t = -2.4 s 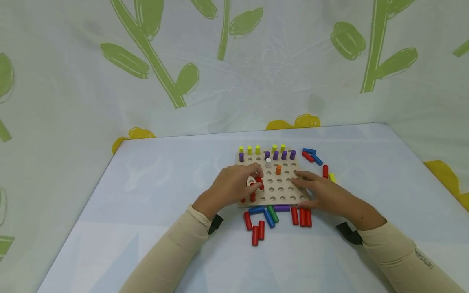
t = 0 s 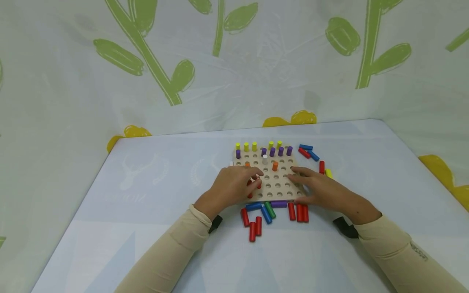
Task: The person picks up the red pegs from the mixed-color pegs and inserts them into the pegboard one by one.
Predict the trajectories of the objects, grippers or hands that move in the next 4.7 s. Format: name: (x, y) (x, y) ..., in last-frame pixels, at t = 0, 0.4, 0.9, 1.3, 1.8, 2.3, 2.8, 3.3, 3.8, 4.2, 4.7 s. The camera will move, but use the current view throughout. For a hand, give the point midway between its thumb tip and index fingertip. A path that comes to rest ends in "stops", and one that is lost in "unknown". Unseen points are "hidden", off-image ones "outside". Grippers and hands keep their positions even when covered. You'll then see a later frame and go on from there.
red peg: (245, 217) (245, 217) (245, 217) (245, 217) (244, 217) (241, 216) (241, 218) (241, 218) (243, 219) (244, 214) (251, 199)
left hand: (260, 181) (257, 181) (246, 209) (243, 218) (244, 222) (245, 222) (244, 222) (243, 223) (245, 225) (246, 220) (253, 206)

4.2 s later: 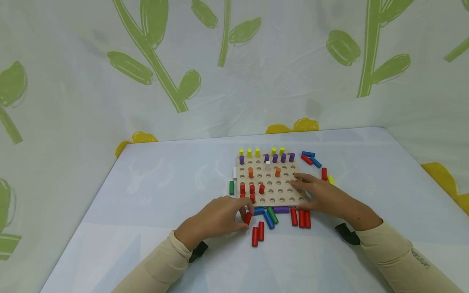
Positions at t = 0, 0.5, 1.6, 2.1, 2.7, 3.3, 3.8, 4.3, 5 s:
red peg: (248, 218) (254, 203) (260, 196) stops
left hand: (250, 224) (256, 210) (263, 200) (263, 200) (263, 200) (262, 203) (259, 230) (255, 237) (256, 241)

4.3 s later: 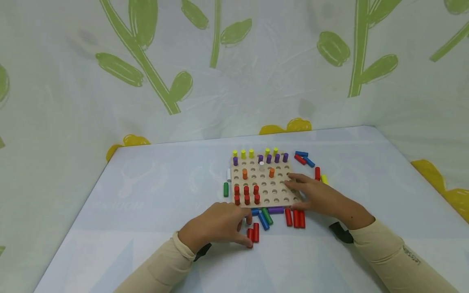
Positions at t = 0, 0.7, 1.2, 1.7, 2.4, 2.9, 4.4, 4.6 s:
red peg: (250, 238) (250, 238) (253, 226) (263, 188) stops
left hand: (250, 239) (251, 243) (254, 229) (262, 192) (265, 190) (265, 191) (257, 234) (257, 235)

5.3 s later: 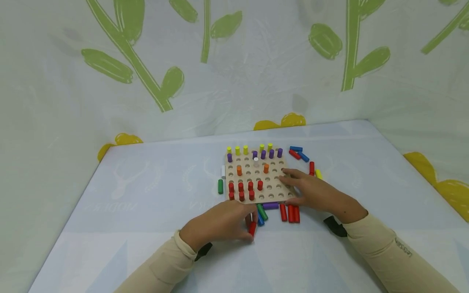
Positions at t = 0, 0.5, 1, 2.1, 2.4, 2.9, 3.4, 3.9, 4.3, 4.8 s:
red peg: (252, 229) (256, 216) (259, 193) stops
left hand: (253, 235) (258, 220) (261, 198) (262, 196) (263, 195) (246, 184) (233, 192) (232, 194) (231, 195) unknown

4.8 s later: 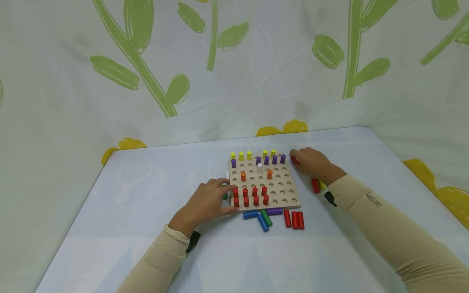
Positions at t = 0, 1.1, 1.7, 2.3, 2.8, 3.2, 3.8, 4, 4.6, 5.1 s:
red peg: (295, 160) (287, 174) (277, 187) (275, 190) stops
right hand: (292, 164) (283, 179) (275, 192) (273, 197) (271, 195) (269, 193) (279, 196) (281, 205) (286, 219) (287, 221)

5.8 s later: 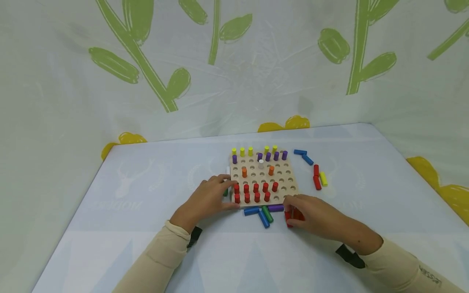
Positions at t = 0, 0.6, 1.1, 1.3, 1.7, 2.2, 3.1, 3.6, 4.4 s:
red peg: (288, 216) (282, 195) (280, 195) stops
right hand: (285, 221) (280, 201) (278, 201) (278, 201) (278, 201) (277, 203) (289, 208) (294, 219) (292, 221)

